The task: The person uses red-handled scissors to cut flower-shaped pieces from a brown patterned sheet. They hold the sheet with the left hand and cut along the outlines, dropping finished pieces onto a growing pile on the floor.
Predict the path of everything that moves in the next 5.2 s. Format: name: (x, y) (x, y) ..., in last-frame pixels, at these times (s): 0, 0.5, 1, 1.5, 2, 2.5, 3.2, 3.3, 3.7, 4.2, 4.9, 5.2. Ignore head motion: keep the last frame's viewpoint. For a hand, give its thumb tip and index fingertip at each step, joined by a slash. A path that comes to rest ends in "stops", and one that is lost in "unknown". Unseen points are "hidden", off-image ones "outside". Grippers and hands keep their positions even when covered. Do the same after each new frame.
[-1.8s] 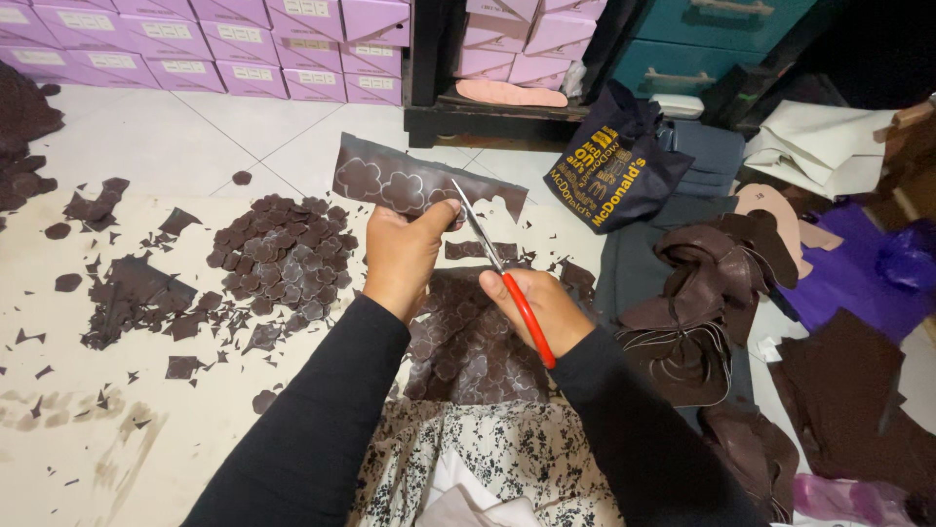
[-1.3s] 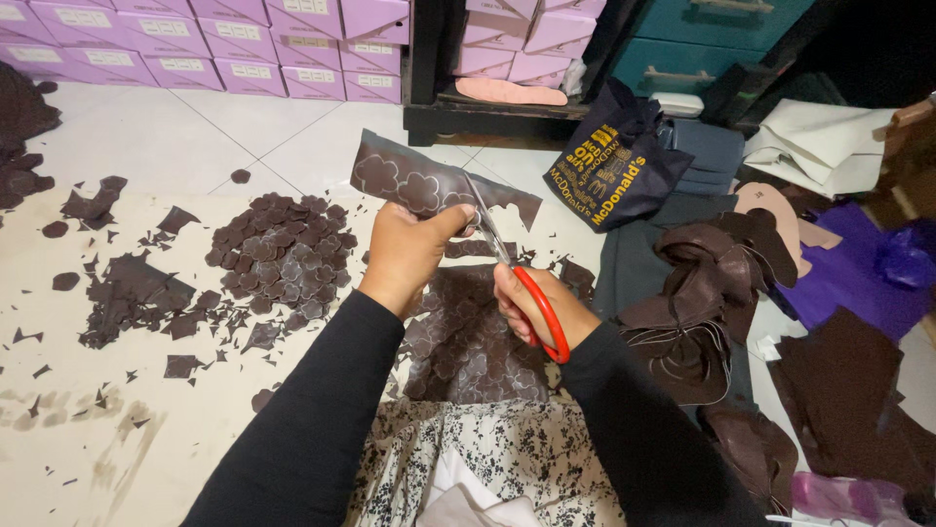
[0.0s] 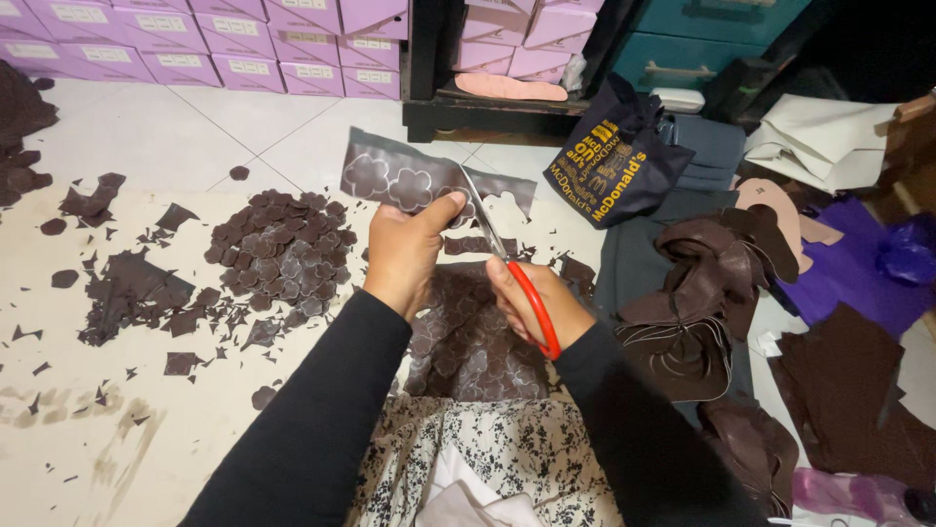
brown strip with flower outlines: (431, 181) (428, 177) (430, 176) (443, 173) (449, 176) (454, 171) (474, 168) (474, 172) (472, 169) (470, 161) (472, 168) (473, 170)
left hand: (458, 197)/(458, 199) (448, 195)/(438, 184) (452, 201)/(440, 185) (465, 207)/(454, 182) (462, 215)/(457, 176) (454, 205)/(451, 168) (469, 202)/(469, 205) (471, 206)/(470, 210) (474, 205)/(471, 211) (464, 193)/(469, 195) (456, 198)/(459, 205) (459, 198)/(460, 207)

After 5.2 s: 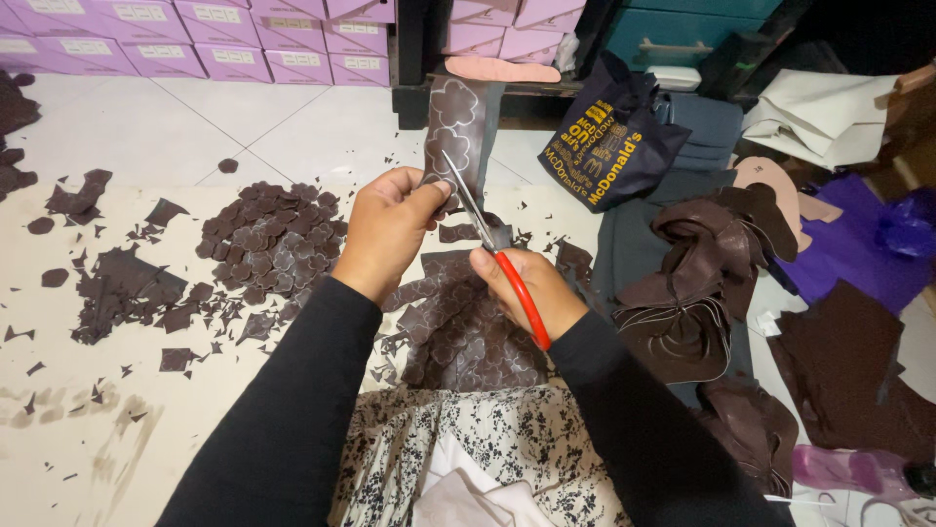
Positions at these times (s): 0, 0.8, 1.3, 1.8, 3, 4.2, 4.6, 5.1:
right hand: (478, 253)/(501, 291) (479, 249)/(497, 291) (476, 250)/(494, 286) (471, 257)/(497, 289) (464, 256)/(492, 286) (461, 257)/(487, 284) stops

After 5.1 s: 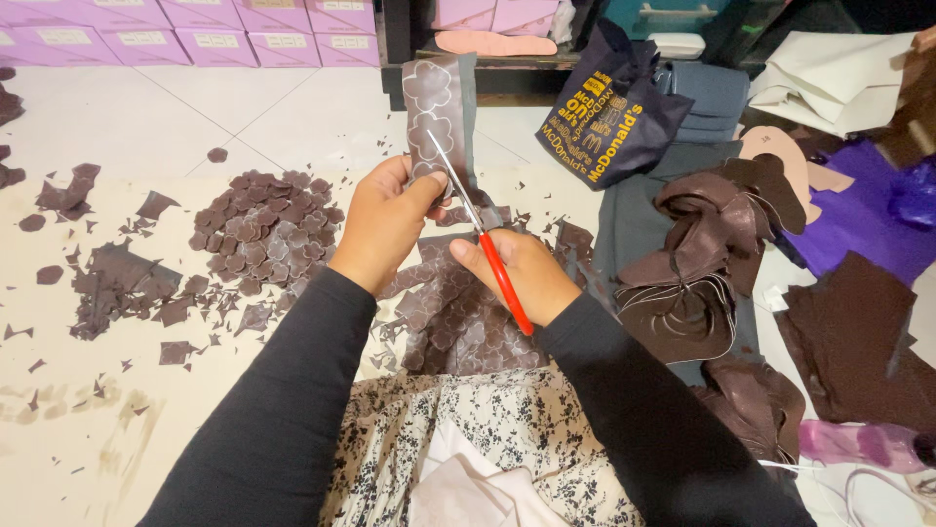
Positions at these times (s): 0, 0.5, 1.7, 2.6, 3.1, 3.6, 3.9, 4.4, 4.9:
red-handled scissors: (483, 234) (483, 234) (483, 234) (482, 236) (487, 233) (502, 238) (506, 242) stops
brown strip with flower outlines: (442, 133) (442, 133) (442, 135) (441, 137) (445, 131) (458, 138) (471, 145) (474, 148) (479, 138)
left hand: (440, 178)/(446, 180) (441, 176)/(445, 179) (440, 177)/(442, 180) (440, 179)/(442, 181) (442, 173)/(444, 175) (455, 179)/(456, 189) (462, 188)/(466, 195) (469, 189)/(476, 198) (460, 180)/(464, 185)
right hand: (456, 246)/(482, 274) (457, 246)/(484, 274) (455, 248)/(482, 275) (454, 250)/(477, 273) (460, 246)/(480, 270) (485, 238)/(495, 277) (493, 241)/(493, 280) (493, 243)/(493, 282) (496, 243)/(501, 279)

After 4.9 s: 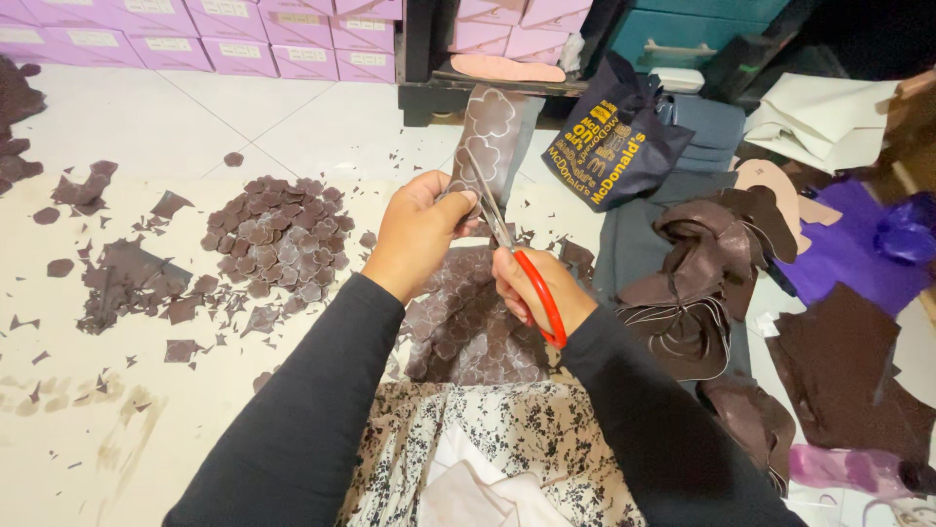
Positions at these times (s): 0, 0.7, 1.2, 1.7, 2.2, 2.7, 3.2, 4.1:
brown strip with flower outlines: (490, 155) (496, 157) (502, 148) (512, 162) (509, 169) (510, 169) (509, 165) (519, 170)
left hand: (471, 193)/(474, 198) (464, 190)/(467, 194) (463, 182)/(471, 190) (469, 192)/(470, 195) (462, 190)/(464, 195) (460, 191)/(466, 191) (449, 177)/(461, 184) (459, 183)/(470, 194)

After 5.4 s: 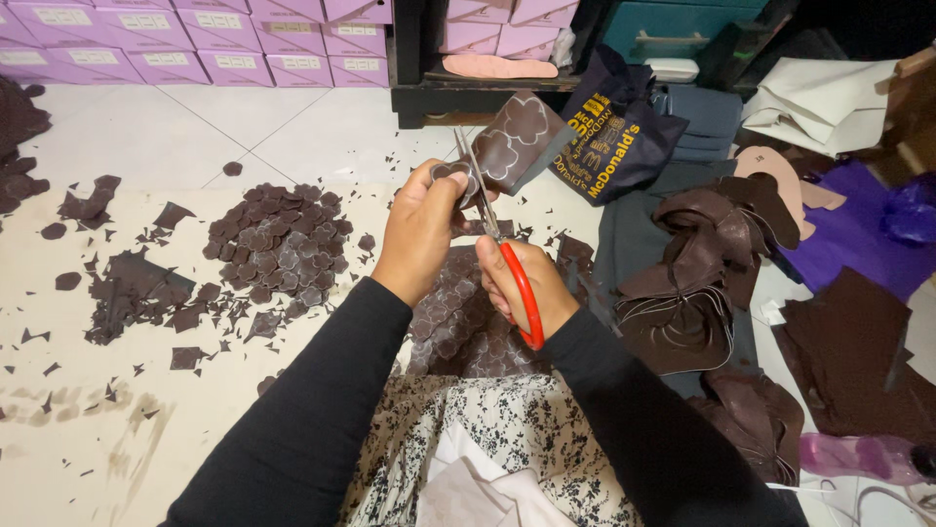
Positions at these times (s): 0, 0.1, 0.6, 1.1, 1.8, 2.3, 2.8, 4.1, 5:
red-handled scissors: (502, 243) (502, 243) (502, 250) (499, 249) (498, 253) (493, 256) (503, 247) (579, 206) (599, 205)
brown strip with flower outlines: (513, 146) (511, 147) (502, 158) (495, 156) (493, 156) (498, 168) (509, 175) (519, 202) (539, 226)
brown flower-shaped cutout: hidden hidden hidden hidden (435, 188) (430, 194) (431, 192) (498, 218) hidden
left hand: (456, 179)/(468, 184) (454, 175)/(463, 185) (447, 176)/(448, 204) (443, 172)/(446, 193) (439, 188)/(437, 212) (434, 193)/(443, 212) (430, 189)/(437, 208) (496, 214)/(501, 228) (297, 124)/(288, 135)
right hand: (486, 241)/(496, 282) (487, 241)/(501, 282) (485, 251)/(502, 286) (481, 249)/(497, 286) (484, 250)/(488, 291) (473, 261)/(500, 290) (479, 249)/(508, 285) (525, 217)/(538, 228) (550, 215)/(568, 223)

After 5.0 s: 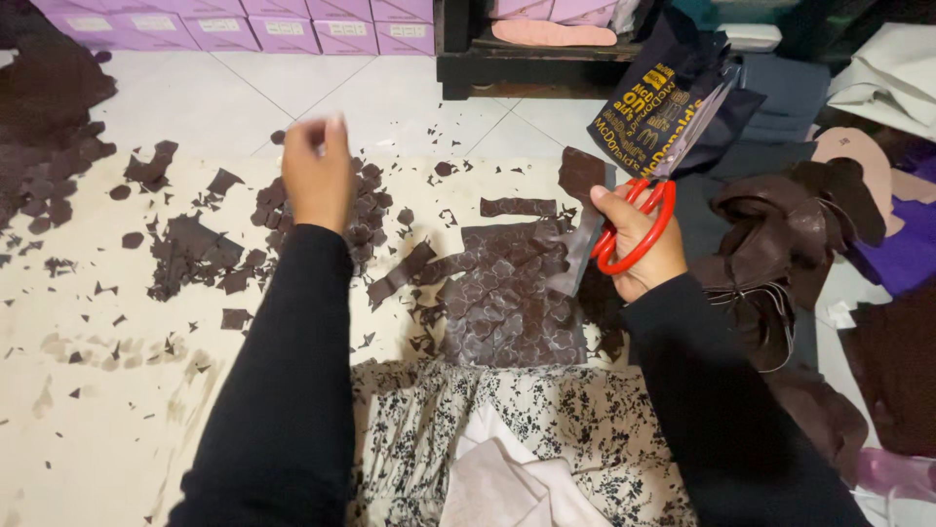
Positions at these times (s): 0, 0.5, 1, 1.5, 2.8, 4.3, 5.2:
red-handled scissors: (654, 184) (659, 188) (654, 186) (659, 185) (553, 243) (577, 173) (543, 222)
brown strip with flower outlines: (585, 205) (581, 208) (580, 206) (581, 198) (472, 122) (550, 57) (514, 127)
right hand: (598, 194)/(618, 204) (599, 199)/(616, 203) (598, 200)/(614, 205) (596, 205)/(615, 206) (531, 251)/(546, 275) (561, 175)/(535, 218) (522, 230)/(520, 256)

